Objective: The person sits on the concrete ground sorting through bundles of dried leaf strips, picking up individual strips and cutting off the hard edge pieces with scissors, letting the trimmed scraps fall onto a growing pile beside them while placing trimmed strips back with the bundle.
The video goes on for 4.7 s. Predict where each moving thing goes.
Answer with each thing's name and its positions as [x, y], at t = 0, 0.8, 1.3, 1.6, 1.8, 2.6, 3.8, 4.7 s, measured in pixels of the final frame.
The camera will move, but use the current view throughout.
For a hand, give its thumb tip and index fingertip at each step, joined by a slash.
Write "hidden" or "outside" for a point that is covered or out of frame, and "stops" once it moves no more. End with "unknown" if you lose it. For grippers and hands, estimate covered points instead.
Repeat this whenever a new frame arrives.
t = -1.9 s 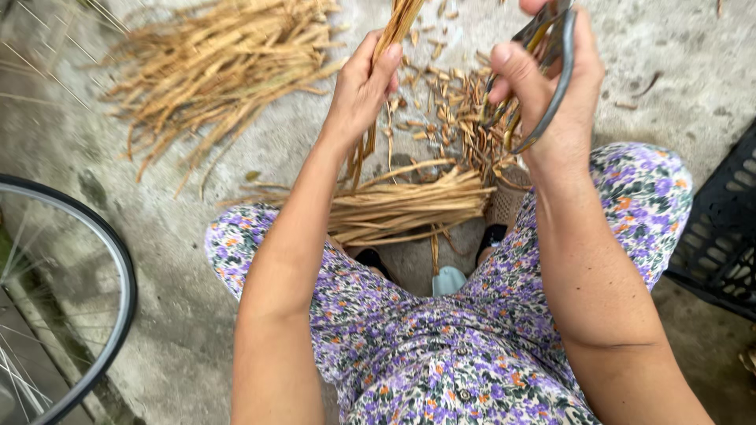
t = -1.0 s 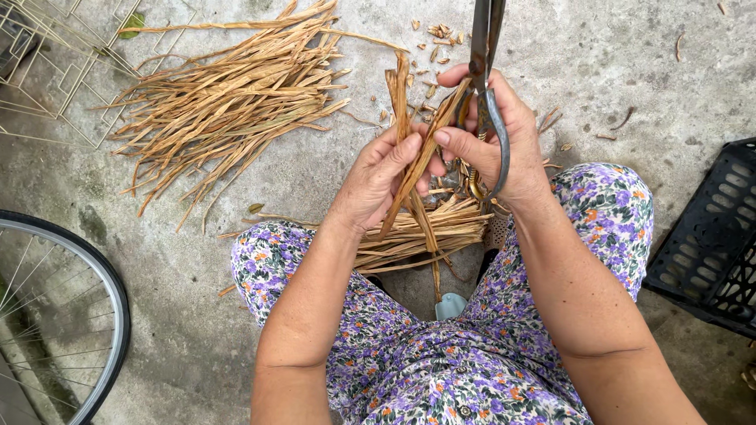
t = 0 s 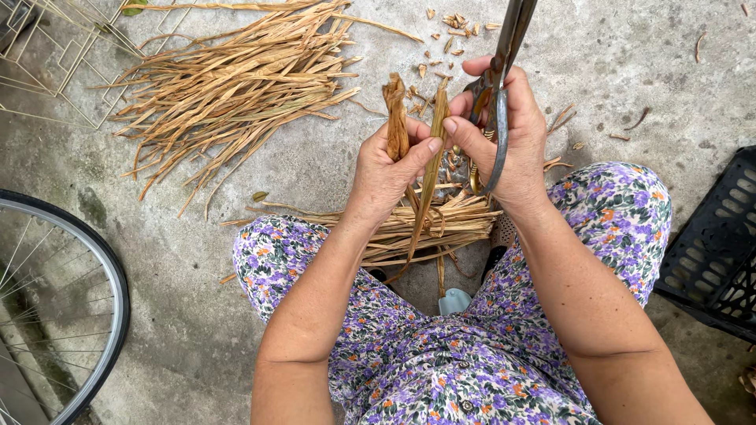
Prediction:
large metal scissors: [497, 85] [498, 94] [488, 97] [446, 120] [429, 132] [447, 125] [506, 80] [437, 124]
small bunch of brown dried leaf strips: [416, 153] [430, 156] [426, 155] [394, 140] [388, 138] [394, 140] [431, 148] [396, 137]
left hand: [438, 142]/[431, 141] [446, 132]/[446, 126] [440, 134]/[439, 134] [399, 113]/[399, 110] [386, 109]/[388, 104] [393, 107]/[397, 106] [430, 126]/[443, 127] [406, 109]/[401, 97]
right hand: [445, 119]/[470, 67] [456, 122]/[477, 79] [452, 125]/[468, 86] [417, 163]/[444, 97] [407, 183]/[430, 116] [421, 155]/[437, 121] [461, 111]/[488, 68] [412, 170]/[438, 110]

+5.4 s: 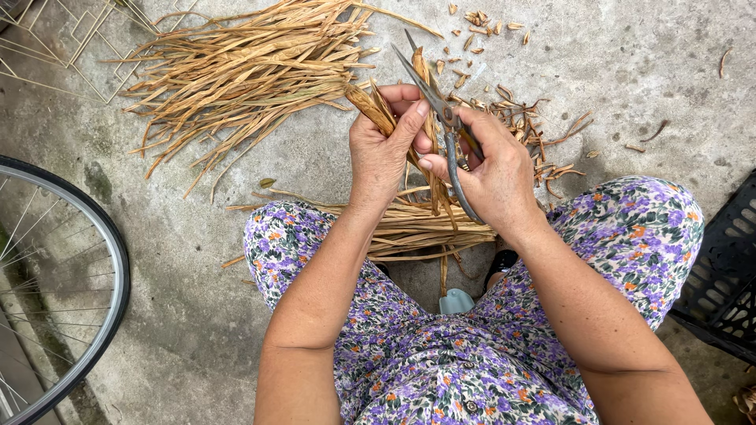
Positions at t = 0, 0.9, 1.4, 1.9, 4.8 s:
large metal scissors: [450, 120] [484, 97] [516, 91] [459, 122] hidden
small bunch of brown dried leaf strips: [410, 135] [439, 141] [438, 148] [408, 131] hidden
left hand: [422, 107]/[419, 95] [455, 148]/[446, 130] [457, 134]/[455, 122] [411, 101]/[411, 94] [441, 198]/[435, 194]
right hand: [421, 164]/[452, 107] [445, 132]/[467, 89] [470, 116]/[493, 79] [427, 159]/[454, 101] unknown

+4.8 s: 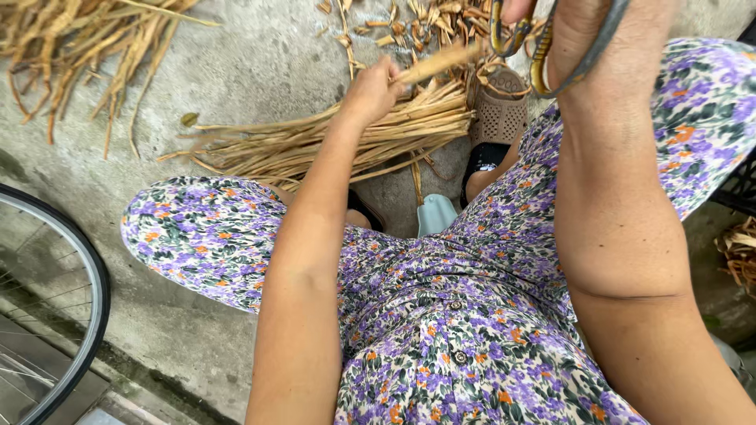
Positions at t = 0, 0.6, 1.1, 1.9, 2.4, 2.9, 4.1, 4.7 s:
large metal scissors: hidden outside outside outside outside outside [734, 156] outside
wide pale dried leaf strip: [408, 76] outside outside outside outside outside outside hidden
brown dried leaf strip with thick end: [396, 80] outside [149, 4] outside outside outside outside outside
left hand: [405, 88]/[398, 84] [365, 6]/outside outside outside outside outside outside outside

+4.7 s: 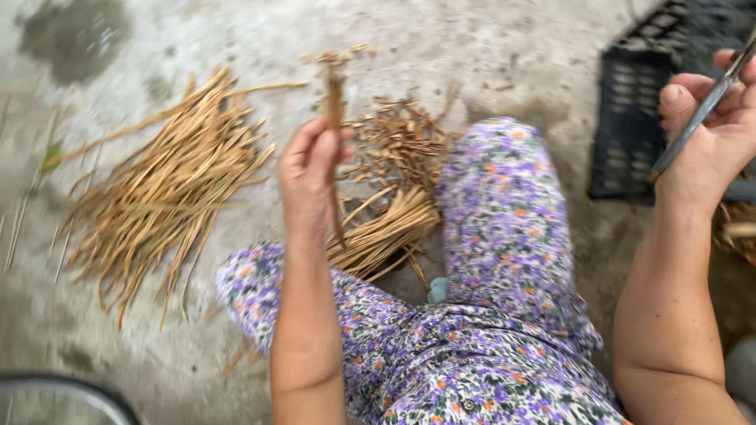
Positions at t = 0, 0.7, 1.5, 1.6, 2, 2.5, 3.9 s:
large metal scissors: [712, 100] [362, 86] [330, 150] [328, 152] [328, 154] [330, 156] [491, 106]
brown dried leaf strip with thick end: [334, 148] [354, 166] [332, 173] [331, 173] [335, 174] [335, 177] hidden
left hand: [328, 137]/[330, 119] [345, 155]/[342, 141] [297, 150]/[295, 147] stops
right hand: [657, 106]/[706, 80] [341, 127]/[340, 85] [333, 203]/[328, 135] [334, 203]/[328, 135] [333, 205]/[330, 137] [333, 198]/[329, 148] [466, 71]/[463, 64]

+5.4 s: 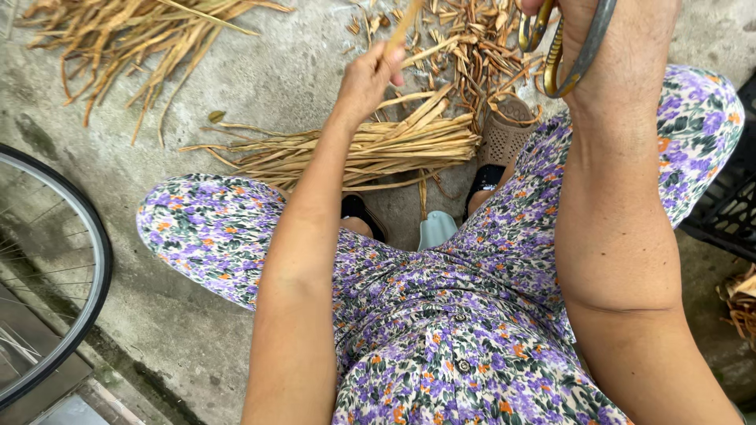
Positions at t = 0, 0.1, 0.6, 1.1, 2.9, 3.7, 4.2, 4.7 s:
large metal scissors: [567, 41] [563, 36] outside outside outside [748, 67] [553, 3] [546, 2]
golden dried leaf strip: [393, 41] [363, 32] [366, 35] [384, 11] outside hidden hidden hidden
thin tan dried leaf strip: [387, 53] [375, 26] outside [426, 18] hidden [388, 15] [276, 53] hidden
left hand: [403, 49]/[409, 43] [383, 10]/[397, 6] [390, 6]/[396, 0] [397, 17]/outside unknown
right hand: outside outside outside outside outside [660, 93]/[714, 58] [507, 1]/outside unknown

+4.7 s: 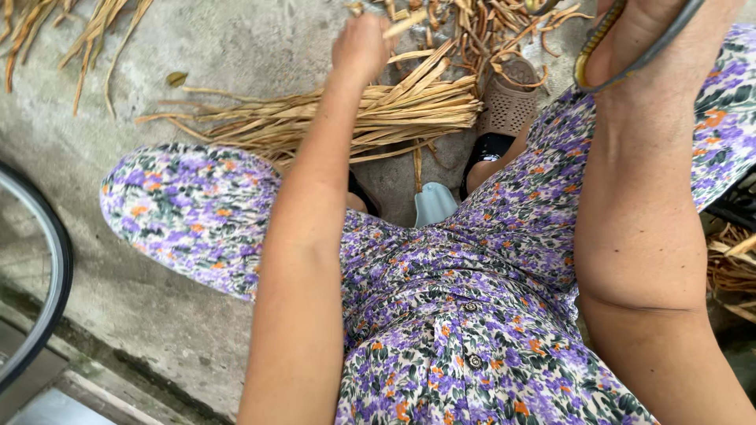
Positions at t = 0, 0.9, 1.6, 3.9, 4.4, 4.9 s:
large metal scissors: outside outside outside outside [595, 23] outside
pair of tan dried leaf strips: [384, 33] outside outside hidden hidden hidden
bunch of broad yellowish dried leaf strips: hidden hidden hidden hidden [393, 76] outside
left hand: [398, 38]/[395, 37] outside outside unknown

